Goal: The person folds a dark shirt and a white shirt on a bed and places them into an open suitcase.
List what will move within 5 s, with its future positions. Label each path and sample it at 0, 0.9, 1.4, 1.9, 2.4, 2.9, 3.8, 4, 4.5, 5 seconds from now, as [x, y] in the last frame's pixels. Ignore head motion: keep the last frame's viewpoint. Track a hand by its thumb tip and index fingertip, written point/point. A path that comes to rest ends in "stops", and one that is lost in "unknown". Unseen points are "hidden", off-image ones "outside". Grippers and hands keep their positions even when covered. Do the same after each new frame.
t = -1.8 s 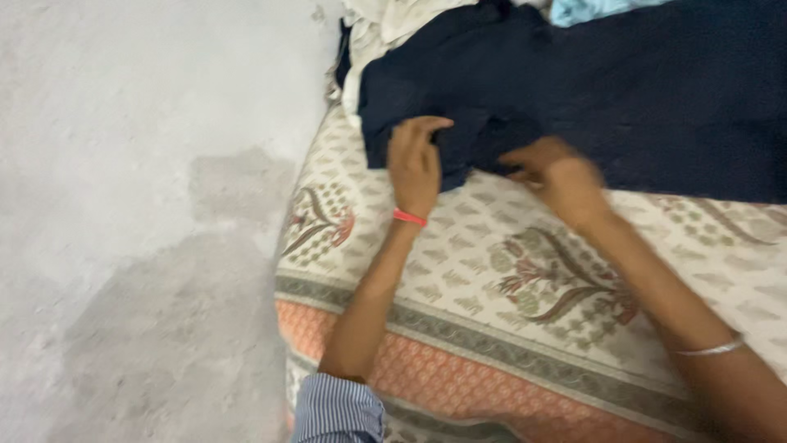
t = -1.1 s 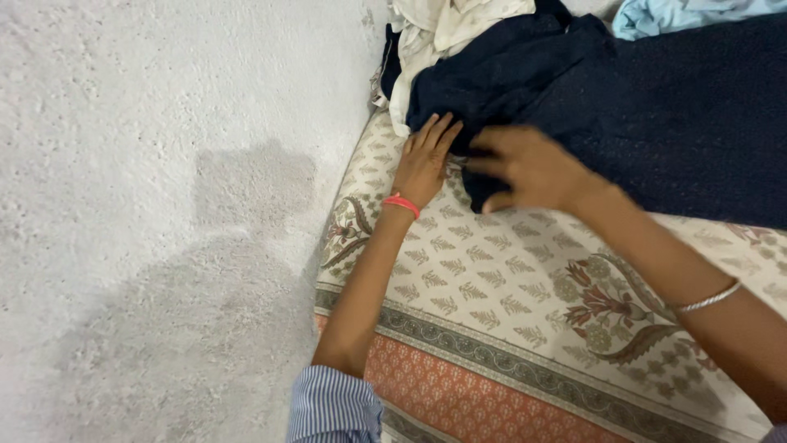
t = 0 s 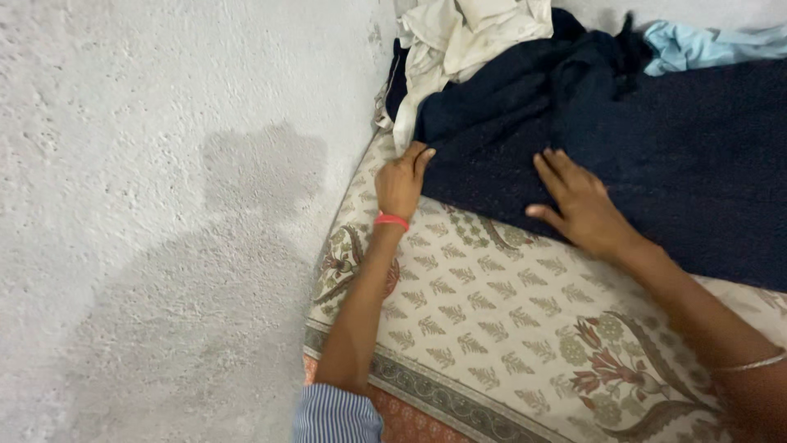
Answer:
dark navy speckled collared shirt: [609, 160] [586, 168] [640, 184] [679, 183] [673, 184] [661, 175] [649, 181] [648, 201] [686, 197] [686, 192]
left hand: [430, 151]/[424, 152] [568, 186]/[569, 139] [572, 186]/[558, 155] [557, 187]/[557, 168] [500, 203]/[538, 184] [537, 203]/[536, 195] [583, 177]/[587, 145] [595, 104]/[607, 87] [615, 95]/[631, 81] [622, 139]/[652, 129]
right hand: [529, 205]/[537, 156] [572, 60]/[590, 61] [767, 139]/[737, 145] outside outside [678, 200]/[676, 195] [731, 119]/[725, 121] outside outside outside

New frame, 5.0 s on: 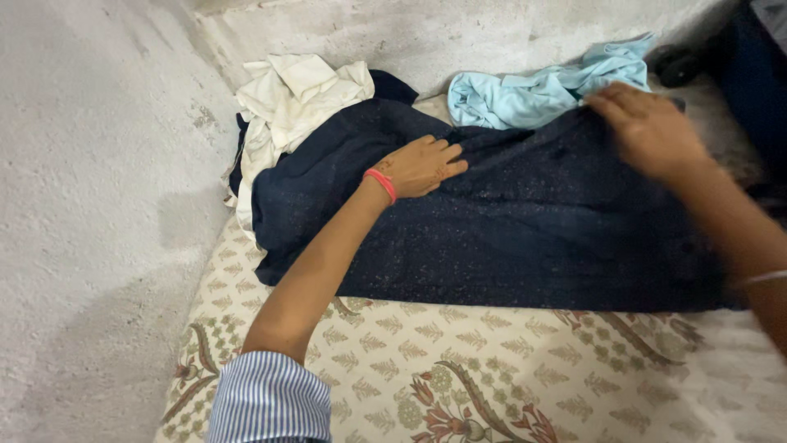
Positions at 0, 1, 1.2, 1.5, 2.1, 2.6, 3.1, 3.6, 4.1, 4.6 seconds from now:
dark navy speckled collared shirt: [504, 215] [511, 235] [508, 229] [502, 231] [497, 232] [497, 237] [486, 233] [437, 232] [454, 228] [472, 233]
left hand: [441, 179]/[461, 167] [440, 232]/[447, 214] [480, 188]/[480, 181] [490, 204]/[479, 171] [488, 178]/[476, 171] [479, 182]/[471, 166] [420, 202]/[414, 166] [375, 199]/[377, 178] [292, 160]/[322, 152] [299, 150]/[295, 155]
right hand: [624, 129]/[595, 101] [687, 202]/[704, 199] [646, 162]/[672, 155] [701, 138]/[720, 148] [651, 166]/[658, 152] [669, 171]/[695, 160] [490, 157]/[496, 130] [446, 84]/[443, 74] [408, 153]/[405, 140] [376, 233]/[391, 174]

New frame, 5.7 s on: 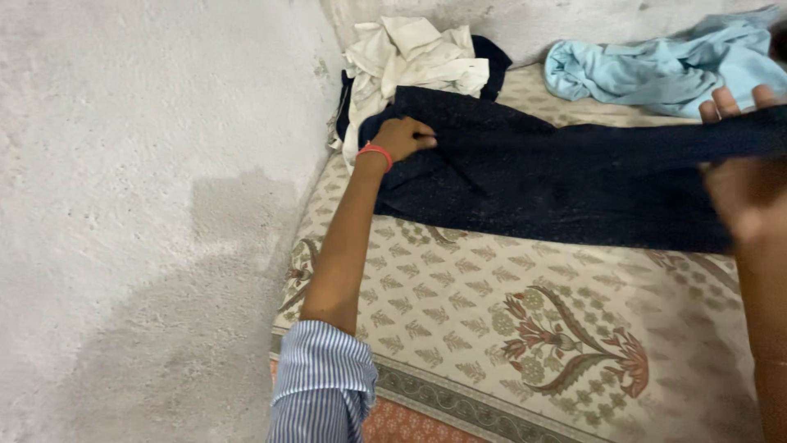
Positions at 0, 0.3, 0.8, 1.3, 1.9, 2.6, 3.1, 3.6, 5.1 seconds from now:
dark navy speckled collared shirt: [566, 178] [576, 183] [579, 194] [563, 183] [531, 171] [644, 148] [723, 189] [714, 182] [721, 194]
left hand: [433, 143]/[431, 135] [443, 115]/[437, 116] [502, 205]/[504, 184] [459, 179]/[459, 167] [379, 153]/[365, 151] [717, 18]/[705, 13] [650, 184]/[625, 148] [567, 128]/[548, 127] [640, 204]/[638, 163]
right hand: [781, 127]/[759, 114] [768, 162]/[762, 154] [770, 158]/[784, 124] [687, 162]/[709, 132] [419, 147]/[427, 118] [665, 84]/[632, 65] outside outside/[786, 121] outside

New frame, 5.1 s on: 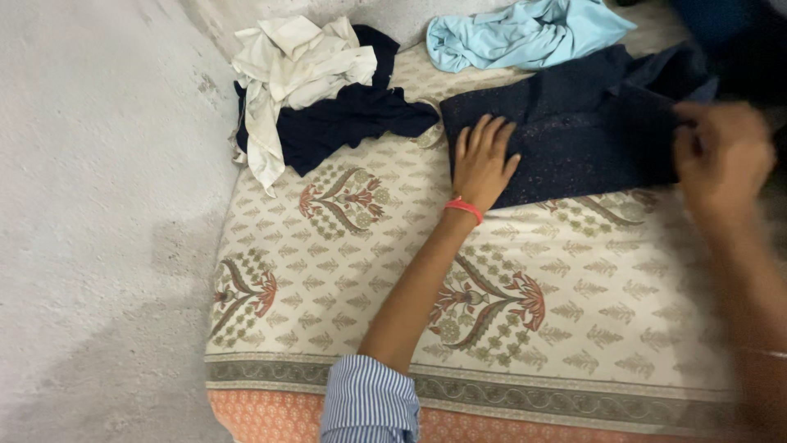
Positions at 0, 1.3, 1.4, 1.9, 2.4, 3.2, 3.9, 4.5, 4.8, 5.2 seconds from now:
dark navy speckled collared shirt: [578, 135] [569, 124] [564, 131] [570, 129] [569, 133] [576, 135] [573, 116] [538, 55] [526, 144] [523, 149]
left hand: [521, 158]/[511, 122] [641, 133]/[621, 110] [641, 120]/[628, 97] [588, 140]/[580, 101] [513, 197]/[520, 183] [525, 80]/[514, 77] [528, 32]/[522, 42] [443, 55]/[443, 54] [447, 188]/[441, 182] [478, 152]/[459, 130]
right hand: [688, 143]/[686, 129] [706, 137]/[699, 123] [707, 132]/[696, 113] [702, 122]/[704, 98] [598, 165]/[599, 152] [590, 160]/[582, 148] [646, 134]/[632, 131] outside [625, 145]/[628, 153] [568, 138]/[574, 117]

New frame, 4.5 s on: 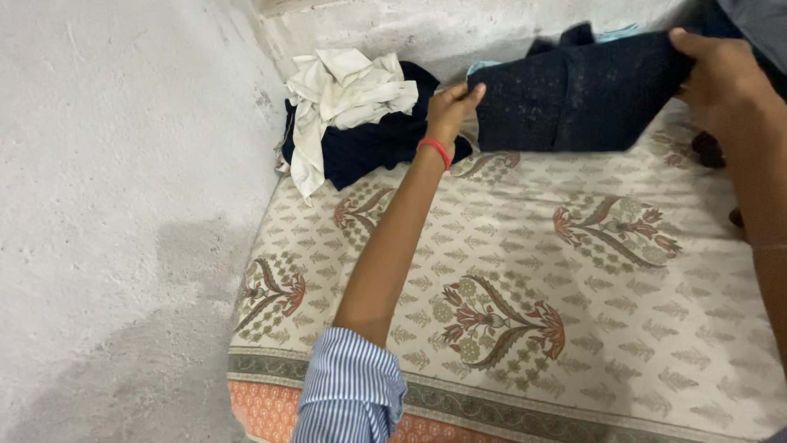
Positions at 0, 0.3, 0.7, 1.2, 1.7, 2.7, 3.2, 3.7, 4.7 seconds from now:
dark navy speckled collared shirt: [572, 96] [554, 176] [552, 181] [543, 180] [568, 173] outside outside outside outside
left hand: [482, 89]/[482, 88] [473, 211]/[468, 205] [507, 179]/[490, 158] [489, 182]/[469, 164] [500, 147]/[499, 151] outside outside outside outside
right hand: [675, 47]/[668, 54] [651, 187]/[654, 195] [595, 175]/[603, 156] [579, 168]/[597, 149] [630, 146]/[636, 133] outside outside outside outside

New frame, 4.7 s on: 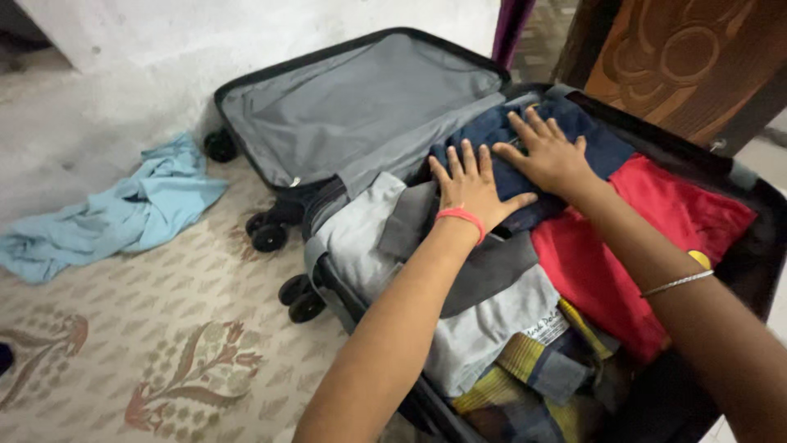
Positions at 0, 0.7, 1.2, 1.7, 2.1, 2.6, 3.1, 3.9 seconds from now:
dark navy speckled collared shirt: [535, 160] [515, 139] [521, 124] [527, 126] [527, 126] [527, 126] hidden hidden
left hand: [532, 200]/[479, 142] [534, 180]/[486, 122] [530, 173]/[488, 117] [476, 186]/[442, 133] [413, 215]/[401, 170] [302, 259]/[269, 211] [114, 370]/[55, 337] outside
right hand: [499, 155]/[515, 114] [499, 132]/[531, 95] [500, 128]/[535, 87] [446, 128]/[469, 79] [382, 178]/[390, 140] [233, 241]/[236, 201] [103, 356]/[81, 328] [9, 392]/outside

